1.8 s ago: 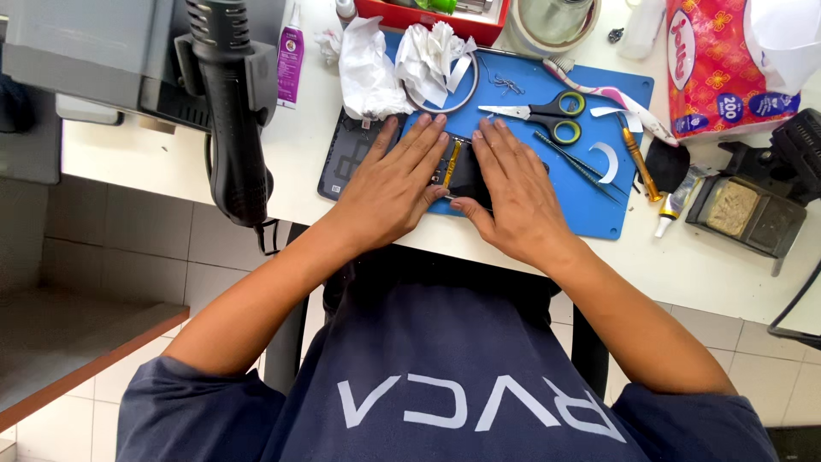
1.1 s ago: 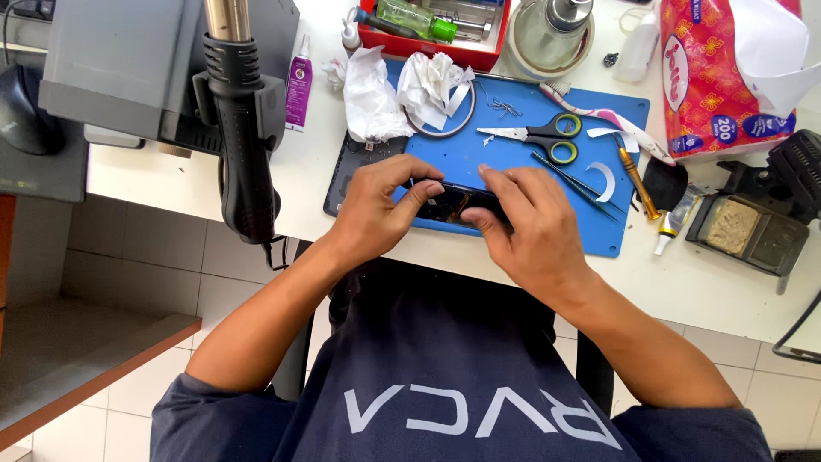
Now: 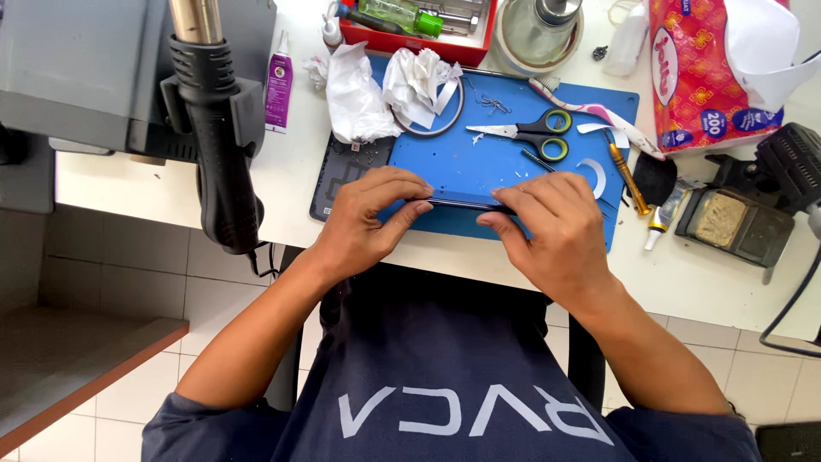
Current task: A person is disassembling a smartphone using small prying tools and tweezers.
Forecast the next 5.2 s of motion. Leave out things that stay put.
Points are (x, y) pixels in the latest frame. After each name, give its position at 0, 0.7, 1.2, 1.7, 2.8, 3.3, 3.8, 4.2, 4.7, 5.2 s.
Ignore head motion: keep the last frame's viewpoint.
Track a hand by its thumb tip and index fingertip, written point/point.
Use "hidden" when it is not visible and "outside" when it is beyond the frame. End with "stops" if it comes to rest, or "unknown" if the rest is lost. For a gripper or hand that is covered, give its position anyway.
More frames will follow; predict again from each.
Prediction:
black smartphone with exposed internals: (457, 201) (487, 204) (485, 203) (485, 199) (517, 189) (461, 177) (456, 178) (469, 172) (482, 185) (501, 181)
left hand: (425, 199)/(430, 200) (487, 204)/(485, 207) (525, 208)/(520, 211) (523, 201)/(517, 205) (510, 190)/(522, 186) (454, 185)/(450, 156) (431, 181)/(442, 172) (408, 166)/(417, 165) (460, 180)/(468, 178) (454, 179)/(462, 175)
right hand: (481, 210)/(495, 195) (516, 207)/(521, 204) (537, 209)/(541, 205) (546, 206)/(547, 198) (521, 198)/(531, 185) (468, 176)/(472, 175) (467, 172)/(467, 172) (489, 173)/(495, 165) (492, 184)/(498, 184) (535, 185)/(540, 176)

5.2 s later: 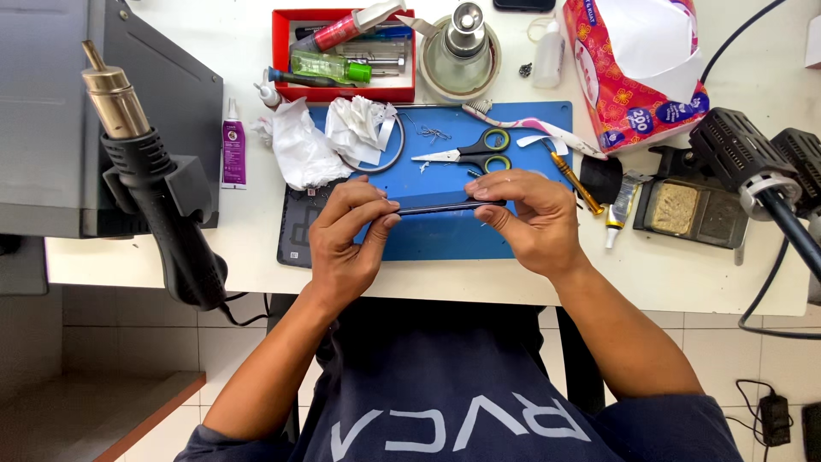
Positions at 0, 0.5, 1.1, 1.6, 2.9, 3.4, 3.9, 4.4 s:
black smartphone with exposed internals: (439, 208) (430, 206) (425, 218) (417, 202) (424, 220) (420, 221) (425, 220) (429, 218)
blue-green metal tweezers: (476, 176) (476, 176) (476, 176) (476, 176) (476, 176) (502, 180) (539, 172) (511, 201)
left hand: (394, 213)/(399, 208) (388, 208)/(394, 205) (393, 191)/(397, 192) (377, 175)/(383, 177) (392, 190)/(401, 190) (396, 195)/(401, 185) (441, 253)/(435, 192) (425, 243)/(440, 209)
right hand: (473, 206)/(476, 198) (491, 197)/(480, 194) (492, 165)/(482, 176) (481, 200)/(476, 193) (456, 234)/(483, 182) (506, 186)/(509, 181) (530, 167)/(551, 170) (531, 207)/(518, 187)

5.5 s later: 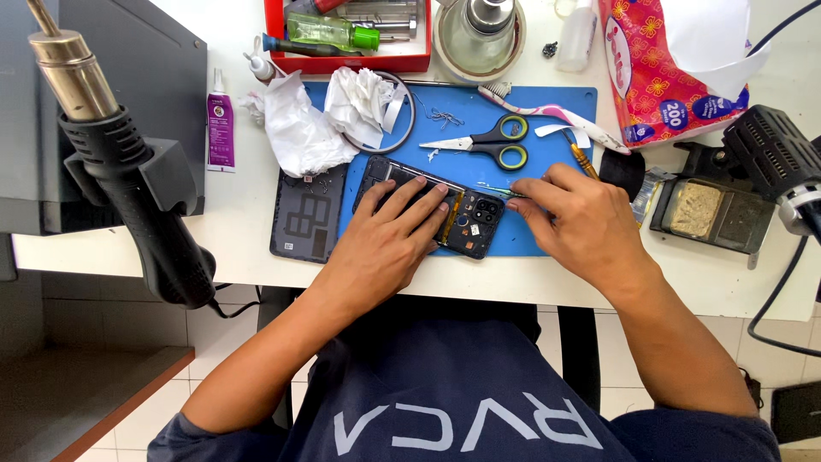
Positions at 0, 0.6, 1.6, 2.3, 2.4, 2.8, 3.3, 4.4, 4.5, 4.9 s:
black smartphone with exposed internals: (430, 207) (430, 206) (427, 207) (431, 207) (431, 207) (432, 217) (431, 217) (428, 224) stops
blue-green metal tweezers: (516, 194) (516, 197) (504, 190) (498, 194) (498, 194) (502, 207) (501, 209) (498, 212) (492, 217) (491, 215)
left hand: (433, 240)/(445, 209) (433, 241)/(445, 209) (430, 240)/(443, 211) (429, 237)/(430, 190) (443, 250)/(425, 179) (467, 264)/(435, 170) (466, 246)/(437, 180) (449, 242)/(433, 195) stops
right hand: (517, 200)/(514, 191) (520, 202)/(518, 194) (499, 189)/(494, 182) (501, 192)/(500, 185) (500, 193)/(500, 189) (499, 202)/(497, 206) (498, 199)/(500, 212) (486, 217)/(484, 212) (487, 209)/(488, 215) (486, 210)/(484, 214)

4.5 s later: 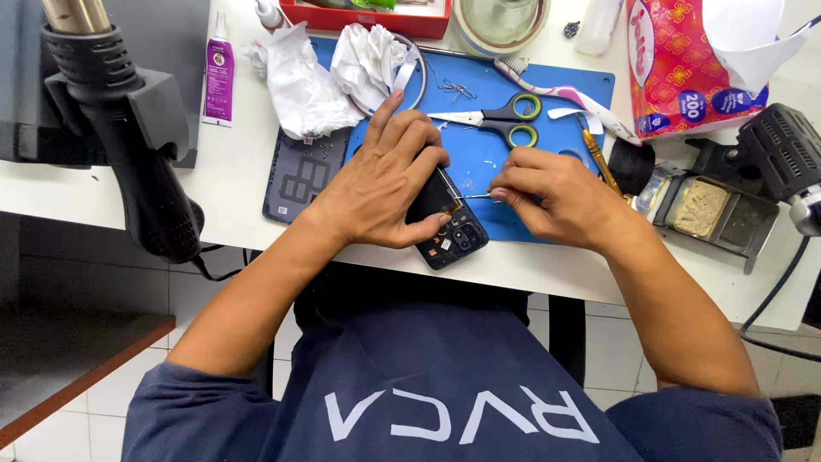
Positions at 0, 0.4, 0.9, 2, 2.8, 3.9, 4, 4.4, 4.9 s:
blue-green metal tweezers: (498, 195) (497, 194) (495, 192) (491, 188) (487, 180) (490, 181) (490, 181) (493, 180) (498, 181)
left hand: (452, 219)/(438, 169) (452, 219)/(440, 167) (449, 219)/(439, 170) (451, 211)/(439, 166) (441, 193)/(398, 123) (482, 227)/(416, 130) (482, 227)/(415, 130) (461, 211)/(415, 136) (426, 192)/(411, 139)
right hand: (493, 187)/(493, 194) (492, 188)/(489, 193) (489, 190)/(488, 189) (485, 186)/(481, 186) (478, 179)/(470, 175) (488, 183)/(483, 173) (491, 180)/(481, 169) (494, 183)/(493, 176) (489, 189)/(492, 171)

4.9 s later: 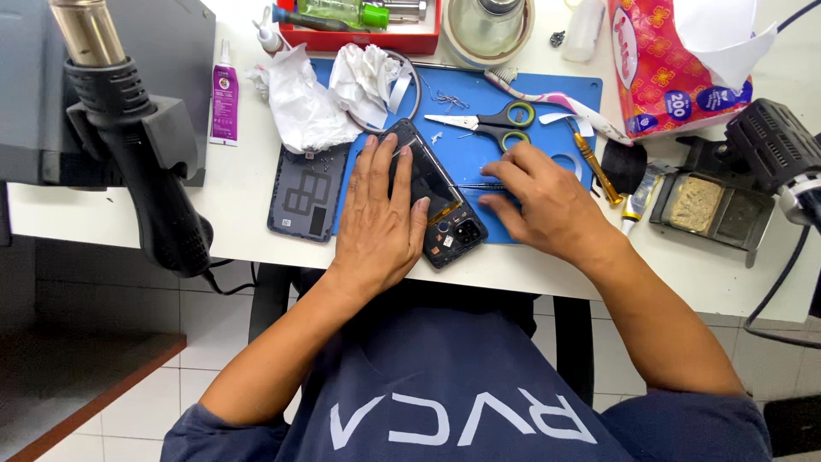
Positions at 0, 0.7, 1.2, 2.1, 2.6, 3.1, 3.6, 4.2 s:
right hand: (485, 194)/(487, 177) (488, 185)/(492, 189) (488, 186)/(494, 190) (486, 191)/(487, 189) (481, 191)/(488, 183) (479, 195)/(480, 181) (482, 187)/(482, 194) (482, 185)/(480, 187)

